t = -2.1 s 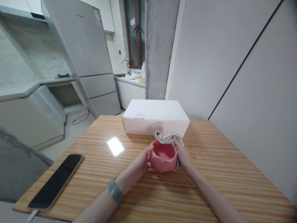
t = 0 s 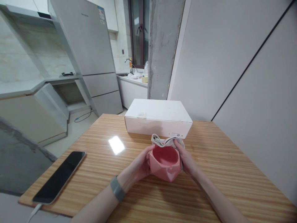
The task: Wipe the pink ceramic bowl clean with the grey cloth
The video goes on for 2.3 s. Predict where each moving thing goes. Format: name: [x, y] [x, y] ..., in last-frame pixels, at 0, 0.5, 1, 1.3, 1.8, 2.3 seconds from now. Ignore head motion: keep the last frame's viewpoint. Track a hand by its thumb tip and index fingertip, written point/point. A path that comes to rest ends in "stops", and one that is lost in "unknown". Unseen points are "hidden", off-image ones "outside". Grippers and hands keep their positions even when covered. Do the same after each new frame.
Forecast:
pink ceramic bowl: [165, 162] [165, 158] [162, 153] [164, 157] [163, 154] [167, 162]
left hand: [155, 147]/[163, 152] [154, 146]/[162, 151] [153, 146]/[160, 144] [154, 145]/[164, 148] [154, 147]/[162, 146] unknown
right hand: [173, 139]/[164, 143] [176, 138]/[170, 136] [174, 138]/[168, 138] [176, 138]/[170, 136] [176, 138]/[169, 137] [175, 138]/[167, 141]

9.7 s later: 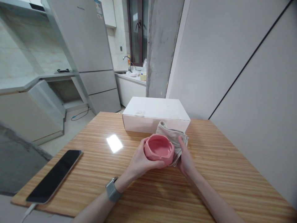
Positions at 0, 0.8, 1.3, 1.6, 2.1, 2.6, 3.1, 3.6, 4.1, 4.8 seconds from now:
pink ceramic bowl: [159, 151] [155, 147] [158, 144] [158, 148] [152, 146] [160, 144] [155, 146] [161, 145] [157, 148] [162, 147]
grey cloth: [174, 139] [169, 144] [174, 143] [170, 145] [168, 144] [176, 142] [170, 144] [176, 142] [172, 145] [177, 142]
left hand: [164, 163]/[154, 137] [148, 141]/[153, 141] [148, 139]/[155, 138] [150, 143]/[154, 137] [149, 142]/[145, 136] [150, 143]/[150, 135] [150, 143]/[150, 136] [150, 142]/[150, 135] [150, 145]/[153, 137] [154, 146]/[149, 133]
right hand: [177, 135]/[167, 134] [170, 144]/[166, 137] [175, 141]/[169, 136] [174, 139]/[163, 137] [171, 144]/[165, 139] [178, 138]/[170, 134] [173, 142]/[166, 137] [178, 138]/[171, 134] [175, 140]/[165, 135] [177, 138]/[170, 135]

